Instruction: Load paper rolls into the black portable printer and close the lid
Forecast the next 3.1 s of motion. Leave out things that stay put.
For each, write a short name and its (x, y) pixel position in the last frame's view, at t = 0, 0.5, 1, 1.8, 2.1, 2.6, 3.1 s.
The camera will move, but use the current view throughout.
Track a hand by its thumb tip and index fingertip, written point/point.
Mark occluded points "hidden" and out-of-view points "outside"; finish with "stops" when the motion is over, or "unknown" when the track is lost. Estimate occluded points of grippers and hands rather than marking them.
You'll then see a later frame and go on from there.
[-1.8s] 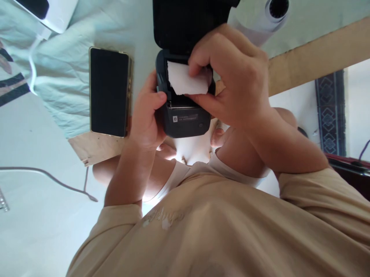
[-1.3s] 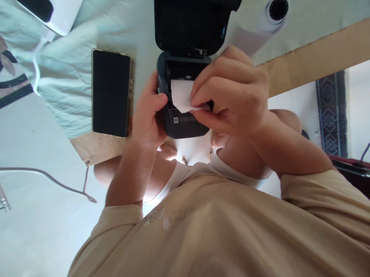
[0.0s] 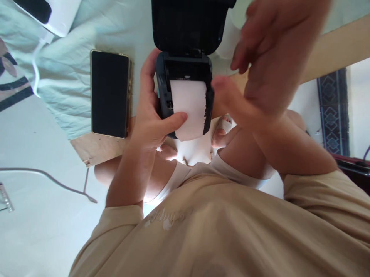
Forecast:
white paper roll: (188, 104) (190, 106) (190, 122) (188, 125) stops
left hand: (190, 116)/(166, 52) (189, 121)/(163, 53) (189, 122)/(158, 51) (163, 102)/(161, 56) (172, 111)/(157, 53) (171, 111)/(156, 54) (158, 99)/(159, 56)
right hand: (216, 89)/(221, 49) (222, 83)/(209, 49) (206, 105)/(199, 94) (200, 103)/(181, 55) (201, 112)/(181, 61) (206, 101)/(179, 63) (206, 92)/(178, 66)

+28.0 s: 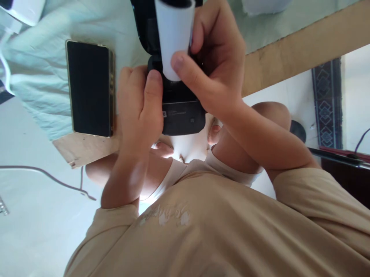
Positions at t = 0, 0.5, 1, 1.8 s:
black portable printer: (178, 96) (184, 93) (175, 84) (170, 86)
white paper roll: (175, 37) (202, 26) (186, 39) (177, 78)
left hand: (152, 72)/(161, 81) (154, 74)/(172, 51) (156, 74)/(151, 29) (150, 74)/(153, 29)

